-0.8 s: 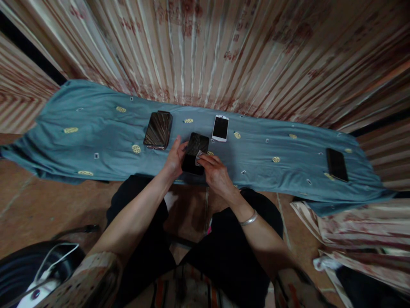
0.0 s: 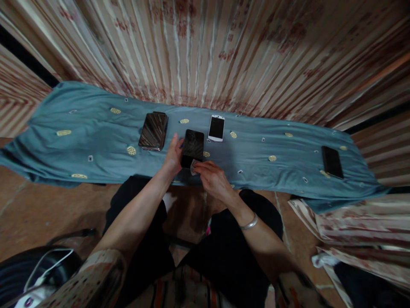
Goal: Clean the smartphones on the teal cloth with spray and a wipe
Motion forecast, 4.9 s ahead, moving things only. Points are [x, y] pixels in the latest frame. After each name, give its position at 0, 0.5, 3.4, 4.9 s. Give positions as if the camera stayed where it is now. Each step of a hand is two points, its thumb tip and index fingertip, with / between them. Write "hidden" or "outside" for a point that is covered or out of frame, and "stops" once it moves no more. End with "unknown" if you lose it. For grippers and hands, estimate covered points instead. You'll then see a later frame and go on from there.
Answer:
black smartphone: [192, 149] [194, 146] [217, 127] [214, 127]
white wipe: [194, 167] [201, 174] [217, 145] [169, 142]
clear spray bottle with blue cap: [182, 145] [182, 145] [182, 145] [194, 153]
right hand: [203, 172]/[189, 173] [206, 174]/[196, 174] [223, 142]/[219, 138] [188, 147]/[185, 141]

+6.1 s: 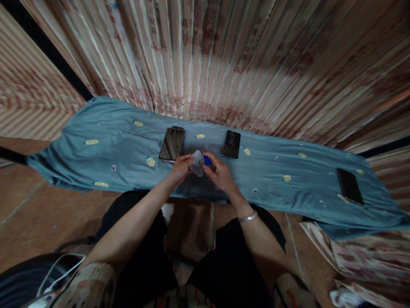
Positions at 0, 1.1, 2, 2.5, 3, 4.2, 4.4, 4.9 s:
large black smartphone: [172, 144] [172, 144] [173, 143] [174, 142] [177, 141] [207, 168] stops
white wipe: [197, 163] [201, 163] [200, 163] [202, 164] [202, 163] [225, 171] [225, 172] [234, 155]
clear spray bottle with blue cap: [210, 167] [214, 173] [191, 174] [191, 174] [191, 174] hidden hidden hidden
left hand: [200, 157]/[198, 156] [195, 157]/[195, 157] [182, 157]/[166, 138] [178, 157]/[164, 137] [181, 156]/[166, 134] [201, 164]/[201, 162] [197, 158]/[206, 166] [195, 160]/[206, 165]
right hand: [202, 167]/[199, 156] [216, 149]/[205, 156] [204, 154]/[203, 155] [207, 156]/[205, 155] [206, 155]/[205, 155] [220, 155]/[223, 164] [218, 157]/[223, 164] [238, 148]/[235, 154]

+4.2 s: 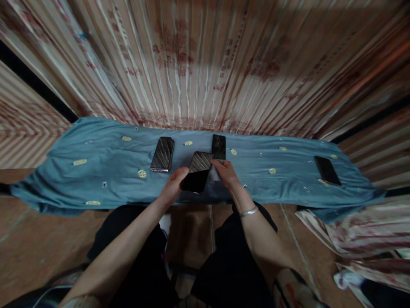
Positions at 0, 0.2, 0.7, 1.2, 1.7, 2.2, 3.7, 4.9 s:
white wipe: [215, 173] [214, 174] [220, 157] [197, 159] [196, 159] [194, 162] [198, 160] [196, 159]
left hand: [190, 169]/[191, 168] [186, 164]/[196, 171] [185, 167]/[196, 170] [188, 171]/[199, 168] [188, 169]/[198, 167] [185, 168]/[195, 164] [187, 165]/[199, 162] [187, 165]/[200, 161]
right hand: [208, 159]/[212, 167] [206, 160]/[211, 167] [222, 150]/[221, 156] [200, 170]/[192, 157] [200, 171]/[192, 157] [197, 176]/[188, 161] [202, 173]/[194, 157] [202, 172]/[193, 158]

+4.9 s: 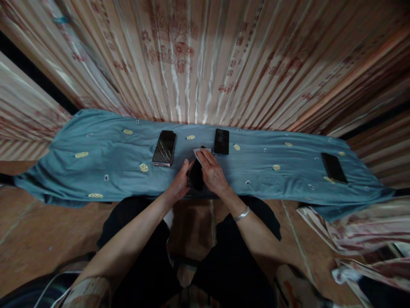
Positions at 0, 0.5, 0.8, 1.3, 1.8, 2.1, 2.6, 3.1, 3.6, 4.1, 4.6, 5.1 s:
large black smartphone: [197, 169] [196, 169] [195, 168] [193, 166] [192, 165] [193, 164] [192, 164] [189, 160] [188, 159] [189, 159] [192, 161] [193, 162]
left hand: [189, 159]/[203, 155] [188, 158]/[200, 154] [185, 158]/[198, 153] [182, 158]/[195, 154] [180, 156]/[193, 151] [181, 156]/[195, 152] [181, 155]/[194, 151] [176, 153]/[189, 150] [174, 152]/[188, 148] [175, 153]/[191, 149] [179, 154]/[195, 151] [180, 152]/[194, 151]
right hand: [204, 166]/[195, 152] [204, 167]/[196, 150] [202, 169]/[193, 153] [202, 170]/[193, 152] [201, 169]/[194, 153] [204, 164]/[198, 149] [205, 164]/[199, 148] [200, 172]/[191, 157] [199, 174]/[189, 159] [200, 173]/[190, 159] [202, 170]/[193, 155] [200, 172]/[189, 158]

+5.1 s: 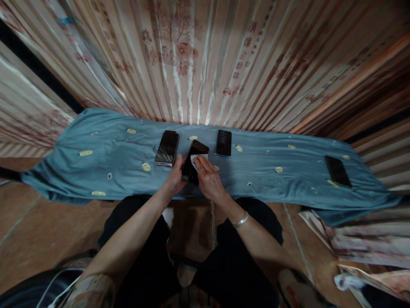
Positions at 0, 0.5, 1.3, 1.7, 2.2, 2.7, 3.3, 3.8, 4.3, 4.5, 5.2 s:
large black smartphone: [195, 163] [196, 163] [196, 161] [195, 161] [190, 157] [187, 156] stops
white wipe: [197, 159] [195, 160] [189, 164] [189, 164] [184, 170] [183, 169] [184, 169] [188, 164] stops
left hand: [183, 152]/[196, 152] [183, 155]/[197, 153] [181, 155]/[195, 157] [180, 154]/[195, 155] [174, 150]/[191, 150] [169, 149]/[189, 146] [168, 148]/[187, 145] [169, 146]/[188, 145] [166, 144]/[185, 144] stops
right hand: [201, 173]/[191, 158] [200, 173]/[190, 159] [195, 178]/[184, 165] [195, 178]/[183, 164] [188, 185]/[175, 172] [189, 184]/[178, 172] [190, 184]/[179, 171] [194, 180]/[183, 167] [194, 179]/[184, 166] [193, 179]/[184, 167] [197, 176]/[187, 163]

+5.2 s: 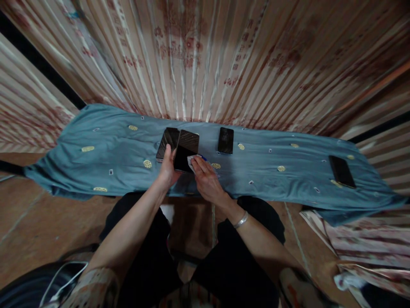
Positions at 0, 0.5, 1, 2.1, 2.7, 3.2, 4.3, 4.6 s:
large black smartphone: [186, 151] [181, 149] [188, 153] [196, 163] [194, 162] [192, 159] [187, 153] [185, 152]
white wipe: [192, 161] [187, 167] [183, 167] [198, 149] [203, 143] [205, 144] [193, 161] [190, 164]
left hand: [169, 143]/[186, 142] [161, 141]/[181, 140] [172, 145]/[189, 143] [187, 149]/[200, 149] [185, 149]/[199, 148] [179, 149]/[196, 146] [171, 145]/[189, 142] [168, 142]/[187, 141]
right hand: [198, 173]/[188, 160] [192, 181]/[182, 167] [187, 183]/[175, 169] [200, 161]/[193, 146] [205, 156]/[201, 141] [206, 157]/[203, 143] [197, 174]/[190, 160] [195, 178]/[188, 165]

